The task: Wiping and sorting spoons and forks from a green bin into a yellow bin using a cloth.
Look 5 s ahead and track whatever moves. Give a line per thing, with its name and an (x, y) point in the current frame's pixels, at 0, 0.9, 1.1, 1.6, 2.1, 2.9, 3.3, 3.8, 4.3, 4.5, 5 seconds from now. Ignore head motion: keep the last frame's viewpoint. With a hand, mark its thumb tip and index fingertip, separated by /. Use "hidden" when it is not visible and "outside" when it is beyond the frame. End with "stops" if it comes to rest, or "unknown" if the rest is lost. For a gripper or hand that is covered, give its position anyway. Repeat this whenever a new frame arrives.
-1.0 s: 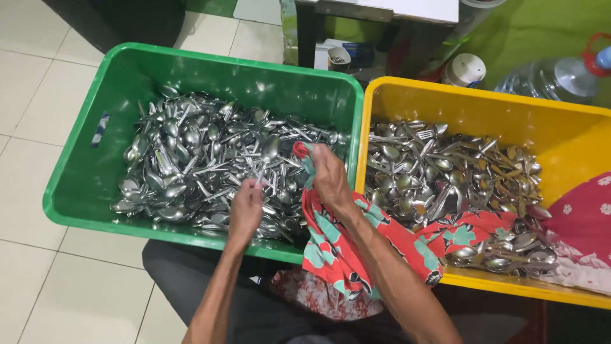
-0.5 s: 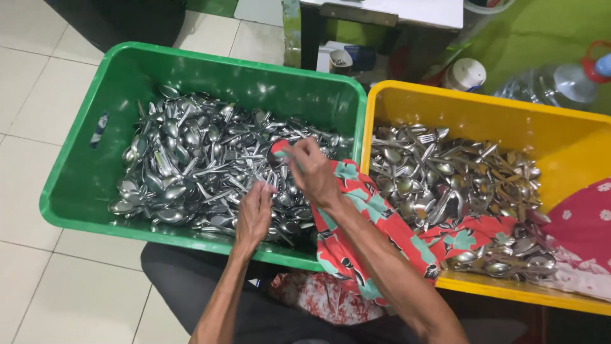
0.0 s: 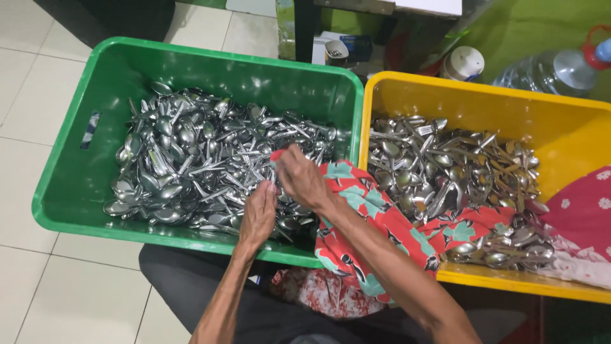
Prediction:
red and teal floral cloth: (377, 225) (380, 224) (377, 226) (378, 224) (377, 222) (370, 227) (362, 229) (362, 231) (364, 236) (363, 237) (358, 237)
metal spoon: (273, 174) (269, 168) (268, 169) (271, 177) (263, 161) (282, 158) (302, 155) (291, 166) (306, 166) (314, 166) (355, 133)
left hand: (270, 188)/(280, 197) (264, 184)/(273, 191) (264, 184)/(273, 192) (273, 186)/(280, 194) (260, 181)/(270, 185) (271, 171)/(275, 170) (289, 178)/(299, 183) (290, 174)/(302, 181) (303, 170)/(316, 187) (311, 181)/(313, 180) (296, 202)/(299, 213)
right hand: (279, 165)/(282, 167) (315, 141)/(310, 132) (292, 152)/(286, 136) (279, 169)/(273, 166) (310, 146)/(309, 147) (292, 157)/(294, 150) (310, 150)/(311, 144) (294, 170)/(296, 167) (300, 154)/(306, 167) (313, 137)/(321, 150) (386, 112)/(347, 127)

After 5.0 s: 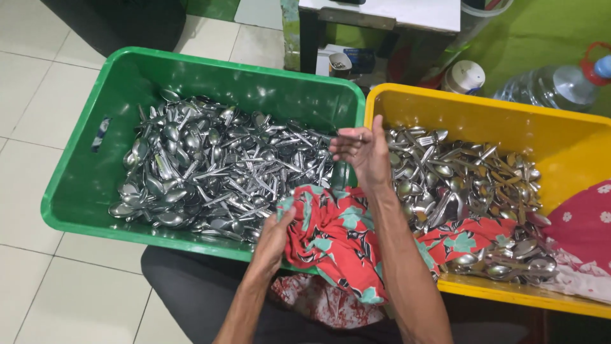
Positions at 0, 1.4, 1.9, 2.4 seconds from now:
red and teal floral cloth: (353, 241) (364, 231) stops
metal spoon: (351, 139) (328, 237) (324, 239) (337, 192)
left hand: (293, 206)/(296, 217) (304, 209)/(293, 196) (291, 201)/(294, 200) (317, 223)/(322, 220)
right hand: (381, 118)/(343, 132) (333, 234)/(329, 231) (329, 239)/(327, 241) (350, 223)/(351, 216)

